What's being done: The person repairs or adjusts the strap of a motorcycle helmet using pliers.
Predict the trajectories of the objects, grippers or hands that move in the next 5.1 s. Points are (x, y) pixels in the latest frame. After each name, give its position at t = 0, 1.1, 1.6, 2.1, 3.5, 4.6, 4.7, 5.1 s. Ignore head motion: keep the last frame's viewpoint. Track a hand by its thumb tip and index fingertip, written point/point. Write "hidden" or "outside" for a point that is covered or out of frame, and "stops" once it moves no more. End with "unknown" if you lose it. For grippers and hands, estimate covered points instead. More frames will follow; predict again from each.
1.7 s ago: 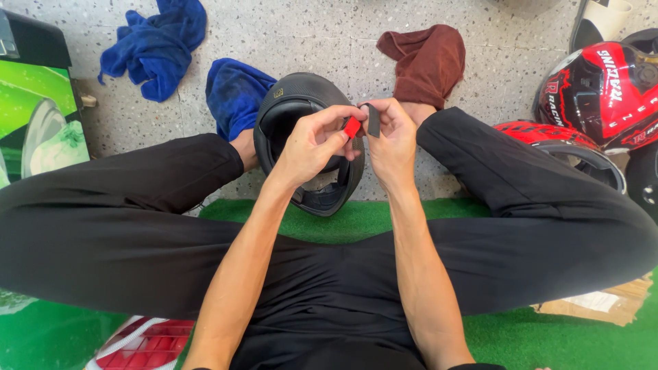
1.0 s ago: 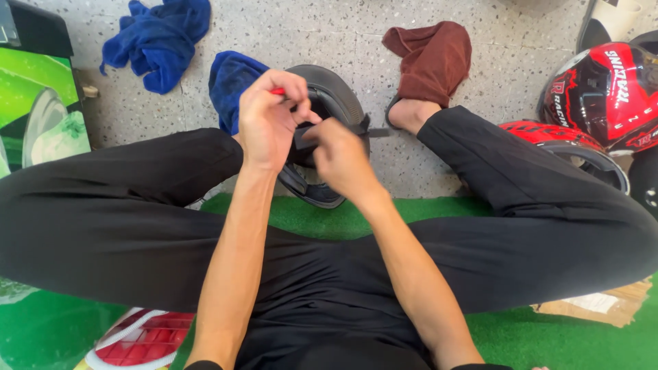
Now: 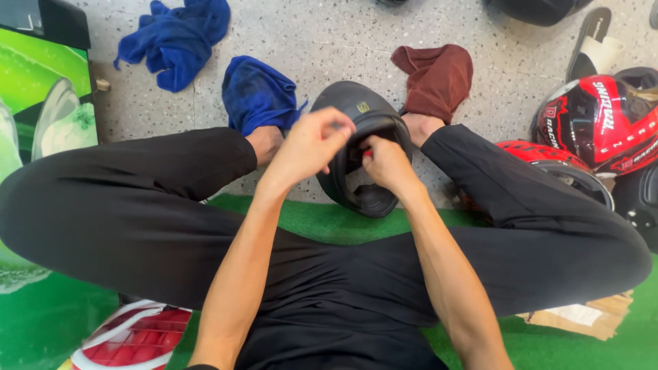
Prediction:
matte black motorcycle helmet: (362, 147) (378, 112) (372, 119) (370, 124) (366, 119) (368, 124) (368, 124) (363, 124)
left hand: (347, 129)/(351, 125) (371, 137)/(367, 135) (362, 139)/(360, 135) (365, 140)/(360, 124) (355, 144)/(353, 120) (359, 136)/(357, 126) (360, 134)/(357, 127) (355, 134)/(352, 131)
right hand: (368, 155)/(363, 145) (393, 119)/(392, 112) (375, 135)/(376, 119) (380, 134)/(378, 125) (376, 128)/(375, 118) (376, 129)/(374, 112) (376, 129)/(374, 111) (401, 133)/(407, 112)

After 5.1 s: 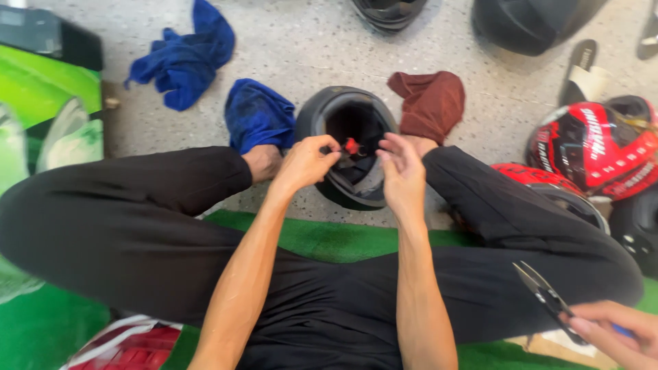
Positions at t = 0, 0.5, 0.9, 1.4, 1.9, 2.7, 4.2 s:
small metal snip pliers: (547, 298) (575, 287) (402, 183) (357, 170) stops
left hand: (338, 155)/(336, 153) (334, 145)/(331, 146) (332, 142)/(333, 149) (336, 142)/(334, 156) (336, 144)/(335, 158) (337, 143)/(339, 149) (339, 136)/(330, 153)
right hand: (382, 155)/(388, 134) (615, 316)/(606, 306) (408, 189)/(415, 186) (353, 171)/(354, 160) stops

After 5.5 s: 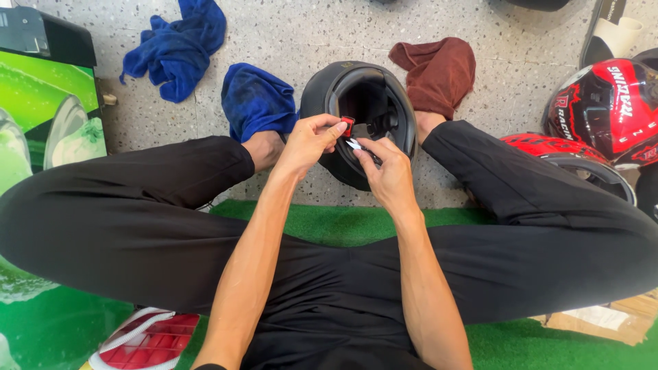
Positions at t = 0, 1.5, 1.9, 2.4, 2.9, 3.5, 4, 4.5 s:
left hand: (343, 126)/(348, 125) (345, 124)/(346, 127) (345, 125)/(347, 127) (345, 128)/(347, 129) (347, 126)/(349, 130) (349, 130)/(348, 136) stops
right hand: (357, 151)/(359, 140) (346, 151)/(355, 142) (348, 151)/(353, 147) (348, 152)/(352, 148) (346, 155)/(355, 145) (344, 156)/(353, 155) (350, 154)/(352, 158) (351, 164)/(355, 156)

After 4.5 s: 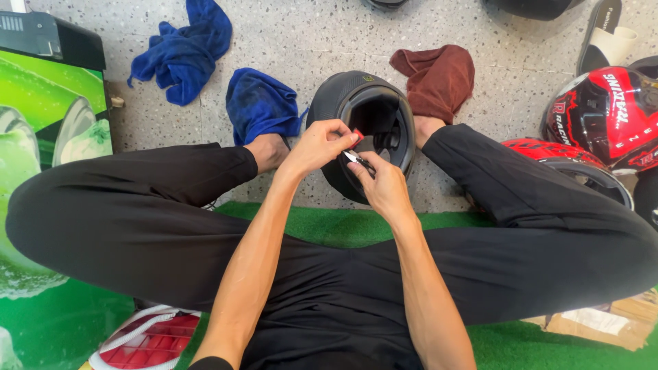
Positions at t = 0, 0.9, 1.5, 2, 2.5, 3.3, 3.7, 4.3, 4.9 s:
matte black motorcycle helmet: (361, 136) (373, 138) (365, 135) (362, 136) (355, 134) (356, 132) (347, 119) (357, 104) (358, 93)
small metal snip pliers: (359, 162) (358, 160) (358, 163) (361, 162) (353, 153) (357, 158) (377, 158) (351, 137) (374, 120)
left hand: (354, 137)/(349, 141) (349, 143)/(324, 141) (345, 135)/(324, 147) (347, 147)/(321, 145) (345, 142)/(325, 138) (344, 126)/(326, 134) (324, 98)/(304, 113) (329, 105)/(322, 119) (332, 108)/(339, 121)
right hand: (353, 166)/(357, 158) (352, 165)/(358, 155) (353, 167)/(357, 159) (356, 168)/(357, 156) (350, 165)/(344, 154) (347, 161)/(349, 154) (372, 158)/(369, 159) (346, 144)/(333, 152) (359, 133)/(375, 100)

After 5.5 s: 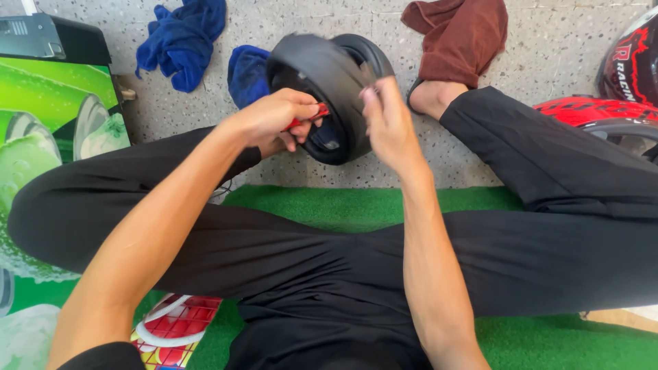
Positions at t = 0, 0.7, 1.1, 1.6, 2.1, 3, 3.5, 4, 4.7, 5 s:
matte black motorcycle helmet: (331, 96) (326, 77) (323, 92) (329, 82) (327, 85) (326, 86) (329, 83) (330, 83) (328, 89) (326, 90)
small metal snip pliers: (368, 86) (339, 112) (335, 114) (336, 122) (338, 118) (337, 118) (333, 117) (329, 118) (327, 124) (327, 129)
small red strap pull tab: (294, 123) (277, 110) (291, 123) (296, 122) (303, 122) (303, 122) (303, 123) (302, 123) hidden hidden
left hand: (317, 105)/(317, 124) (291, 96)/(295, 107) (300, 108)/(304, 119) (292, 101)/(300, 111) (295, 101)/(309, 108) (297, 102)/(304, 108) (301, 104)/(307, 113) (303, 104)/(309, 114) (314, 114)/(311, 122) (313, 116)/(312, 121)
right hand: (372, 91)/(369, 90) (339, 116)/(337, 117) (336, 118)/(335, 119) (335, 126)/(337, 132) (339, 122)/(340, 127) (335, 123)/(336, 130) (332, 122)/(330, 130) (330, 121)/(325, 131) (333, 113)/(311, 132) (328, 118)/(320, 130)

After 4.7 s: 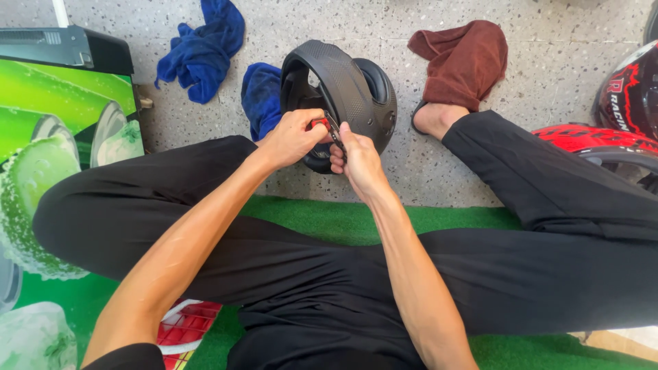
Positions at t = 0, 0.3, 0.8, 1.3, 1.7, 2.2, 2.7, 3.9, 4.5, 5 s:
matte black motorcycle helmet: (338, 103) (337, 104) (333, 106) (337, 110) (337, 107) (336, 109) (323, 100) (335, 101) stops
small metal snip pliers: (336, 136) (336, 140) (331, 138) (331, 141) (331, 140) (332, 140) (348, 148) (333, 140) stops
small red strap pull tab: hidden hidden hidden hidden hidden hidden (273, 112) (303, 139) stops
left hand: (324, 126)/(322, 133) (323, 128)/(322, 132) (317, 128)/(319, 140) (317, 134)/(316, 146) (317, 131)/(320, 143) (319, 132)/(319, 143) (280, 85)/(283, 97) (307, 119)/(307, 131) (312, 122)/(311, 133) (306, 119)/(305, 127)
right hand: (342, 125)/(321, 142) (337, 130)/(330, 141) (339, 131)/(324, 147) (340, 129)/(319, 151) (338, 133)/(328, 153) (339, 130)/(328, 151) (353, 142)/(344, 162) (341, 133)/(327, 150) stops

